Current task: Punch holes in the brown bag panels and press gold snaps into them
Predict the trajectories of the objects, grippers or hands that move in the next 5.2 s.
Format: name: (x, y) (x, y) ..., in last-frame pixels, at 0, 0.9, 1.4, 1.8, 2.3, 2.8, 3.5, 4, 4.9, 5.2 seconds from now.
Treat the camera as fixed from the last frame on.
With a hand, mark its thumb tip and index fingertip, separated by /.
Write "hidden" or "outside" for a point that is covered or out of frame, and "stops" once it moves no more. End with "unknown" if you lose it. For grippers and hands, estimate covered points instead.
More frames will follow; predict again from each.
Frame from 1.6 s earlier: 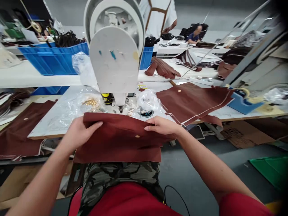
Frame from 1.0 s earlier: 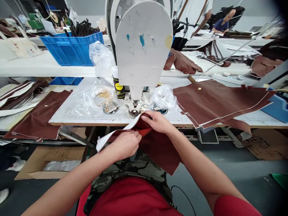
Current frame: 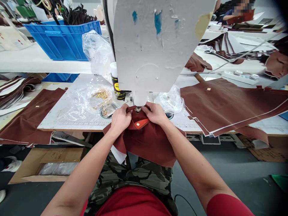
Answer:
brown bag panel: (143, 137) (134, 140) (26, 91) (22, 116) stops
brown bag panel: (232, 105) (232, 105) (232, 105) (232, 105) (232, 105) (232, 105) (232, 105) (235, 103) (188, 149) (128, 169)
left hand: (130, 110)/(130, 110) (101, 125)/(100, 131) outside (98, 98)/(101, 98) (103, 99)/(103, 101) (109, 98)/(110, 98) (140, 113)/(136, 110) (163, 128)/(155, 126) (186, 134)/(184, 126) (112, 150)/(106, 139)

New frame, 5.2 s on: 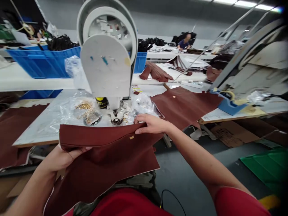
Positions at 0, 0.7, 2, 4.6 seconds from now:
brown bag panel: (106, 161) (126, 148) (121, 134) (50, 91)
left hand: (90, 144)/(85, 138) (112, 141)/(116, 134) (113, 115)/(112, 118) (85, 107)/(86, 108)
right hand: (137, 130)/(136, 127) (120, 127)/(118, 130) (117, 112)/(119, 116) (140, 101)/(142, 101)

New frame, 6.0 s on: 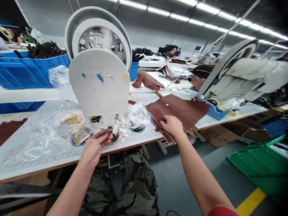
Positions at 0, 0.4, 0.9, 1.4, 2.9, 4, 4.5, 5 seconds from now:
brown bag panel: (179, 112) (181, 115) (145, 176) (125, 166) (109, 154) (113, 167) outside outside
left hand: (108, 133)/(108, 131) (126, 140)/(125, 141) (127, 157)/(129, 151) (120, 165)/(120, 160) (110, 140)/(106, 130) (107, 149)/(101, 149) outside (70, 123)/(72, 123)
right hand: (161, 121)/(162, 119) (176, 112)/(173, 113) (145, 151)/(145, 131) (118, 146)/(120, 149) (113, 125)/(112, 127) (124, 119)/(123, 118) unknown

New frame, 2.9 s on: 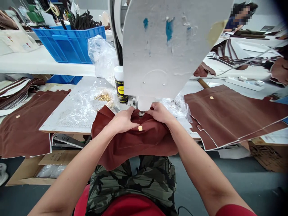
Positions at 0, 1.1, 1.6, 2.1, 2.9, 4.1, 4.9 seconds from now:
brown bag panel: (135, 138) (135, 151) outside (65, 94) stops
small clear plastic bag of snap parts: (176, 108) (176, 108) (176, 108) (176, 108) (176, 108) (169, 103) (176, 105)
left hand: (140, 125)/(136, 114) (136, 133)/(129, 131) outside (102, 100)/(103, 101) (108, 100)/(108, 102) (142, 118)/(140, 115) (131, 125)/(130, 122)
right hand: (143, 110)/(142, 112) (159, 106)/(157, 105) unknown

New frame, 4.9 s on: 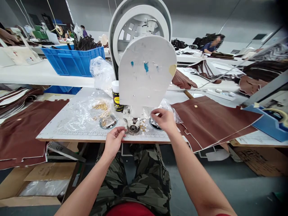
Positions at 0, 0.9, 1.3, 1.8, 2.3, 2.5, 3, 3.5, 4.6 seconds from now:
brown bag panel: (214, 121) (214, 121) (218, 121) (262, 133) (142, 183) (138, 165) (145, 165) (149, 170) (138, 145)
left hand: (126, 130)/(125, 128) (128, 132)/(125, 131) (131, 135)/(128, 132) (154, 122)/(164, 127) (115, 152)/(114, 144) (116, 154)/(114, 145) (129, 156)/(133, 152) (140, 170)/(145, 164) (130, 123)/(128, 125)
right hand: (151, 114)/(151, 114) (186, 126)/(189, 125) (188, 128)/(190, 129) (199, 150)/(193, 148) (168, 144)/(165, 141) (148, 143)/(147, 147) (140, 139)/(143, 145) (140, 135)/(144, 141) (138, 120)/(141, 121)

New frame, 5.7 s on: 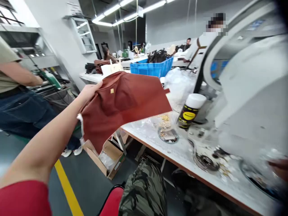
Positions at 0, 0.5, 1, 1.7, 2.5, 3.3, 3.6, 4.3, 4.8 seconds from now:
brown bag panel: (124, 103) (110, 115) stops
small clear plastic bag of snap parts: (266, 165) (266, 165) (266, 165) (277, 168) (285, 158) (281, 162) (267, 158) outside outside
left hand: (102, 82)/(103, 93) (115, 123)/(112, 119) (159, 118)/(160, 117) (164, 116)/(161, 117) (170, 128)/(166, 127) (173, 131)/(171, 127) (204, 154)/(201, 150) (215, 157)/(210, 152) (200, 165)/(194, 160)

